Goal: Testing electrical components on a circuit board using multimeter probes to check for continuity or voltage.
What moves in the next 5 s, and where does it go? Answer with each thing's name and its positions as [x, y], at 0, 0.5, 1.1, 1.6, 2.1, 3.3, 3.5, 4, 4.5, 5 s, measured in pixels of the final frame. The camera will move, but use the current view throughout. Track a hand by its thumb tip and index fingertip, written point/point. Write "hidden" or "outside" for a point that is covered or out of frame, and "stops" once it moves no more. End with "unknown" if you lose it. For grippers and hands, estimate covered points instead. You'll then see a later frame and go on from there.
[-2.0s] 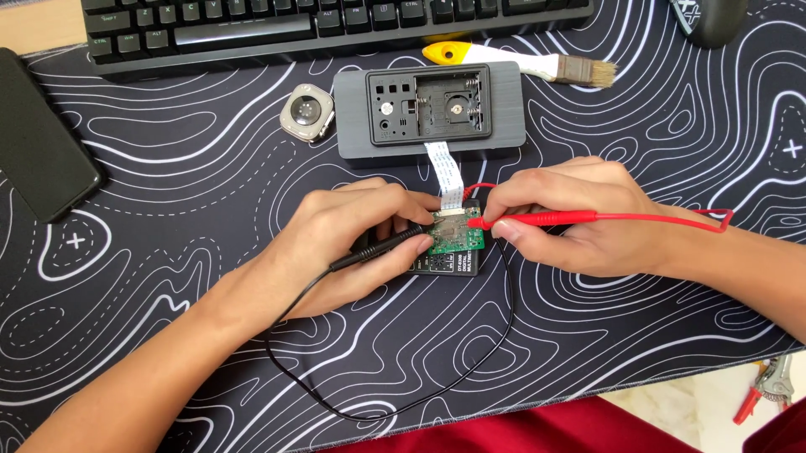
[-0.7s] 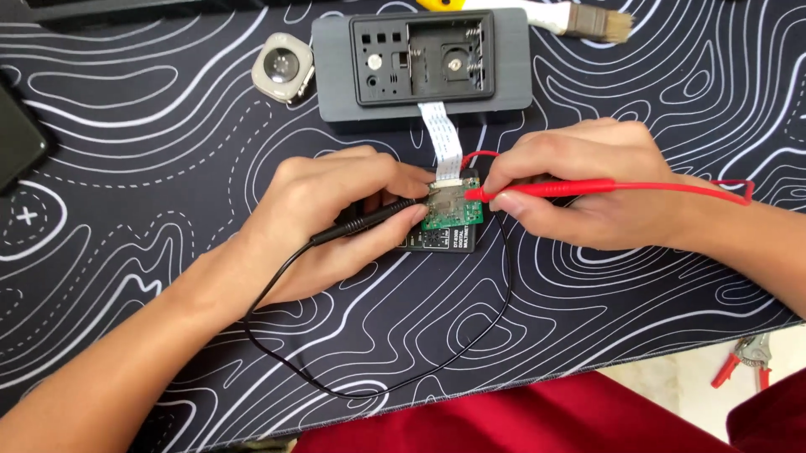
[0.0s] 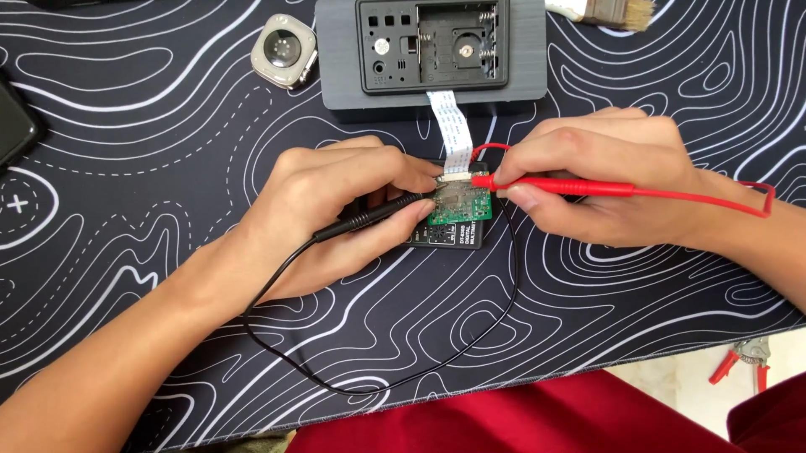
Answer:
red multimeter probe: [554, 185] [562, 169] [568, 177] [568, 180] [566, 176] stops
left hand: [428, 209]/[425, 196] [438, 218]/[439, 195] stops
right hand: [508, 188]/[502, 174] [512, 177]/[508, 172] [521, 177]/[517, 175] stops

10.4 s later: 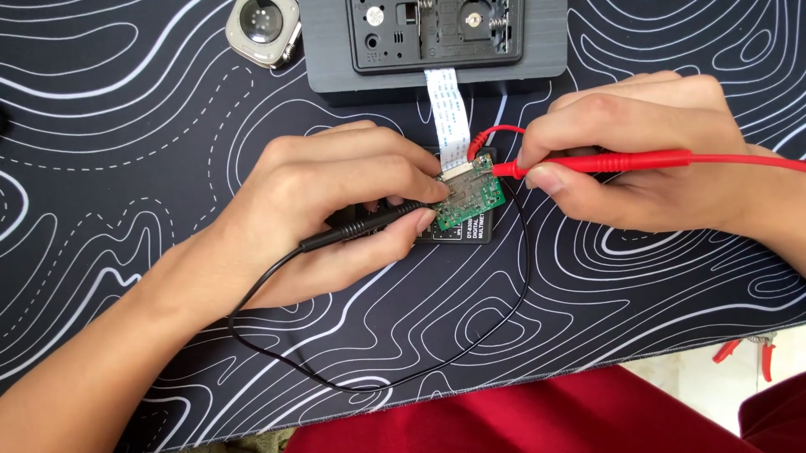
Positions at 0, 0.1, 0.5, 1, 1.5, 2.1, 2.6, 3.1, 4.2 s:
red multimeter probe: [594, 164] [594, 164] [597, 163] [599, 163] [602, 158] [569, 174] [564, 173] [557, 159] [562, 159]
left hand: [431, 214]/[443, 201] [428, 213]/[440, 203] [432, 214]/[444, 204] [432, 211]/[433, 201] [433, 203]/[440, 191] [433, 199]/[435, 187] [436, 200]/[439, 181] [439, 200]/[449, 176] [442, 202]/[448, 182]
right hand: [529, 164]/[531, 158] [530, 163]/[530, 160] [532, 162]/[534, 157] [528, 162]/[534, 160] [535, 162]/[537, 154] [511, 183]/[505, 174] [505, 184]/[499, 175] [510, 172]/[495, 165] [516, 174]/[506, 167]

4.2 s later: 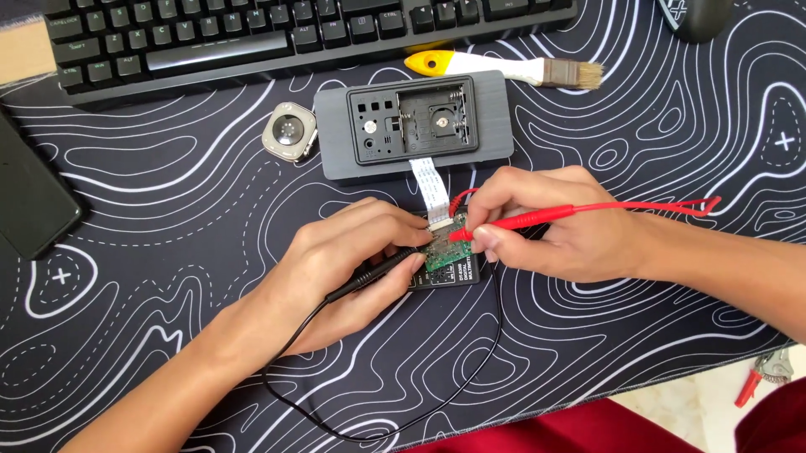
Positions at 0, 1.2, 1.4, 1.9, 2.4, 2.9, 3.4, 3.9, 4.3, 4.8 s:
red multimeter probe: [514, 223] [509, 227] [511, 223] [515, 224] [515, 225] [518, 227] [520, 228] [530, 229] [537, 227] [539, 223]
right hand: [481, 236]/[473, 231] [476, 239]/[469, 232] [479, 237]/[471, 232] [480, 238]/[471, 228] [483, 234]/[476, 232] [483, 236]/[477, 229] [482, 236]/[479, 229] [484, 239]/[483, 229] [492, 233]/[494, 226] [493, 229]/[495, 224]

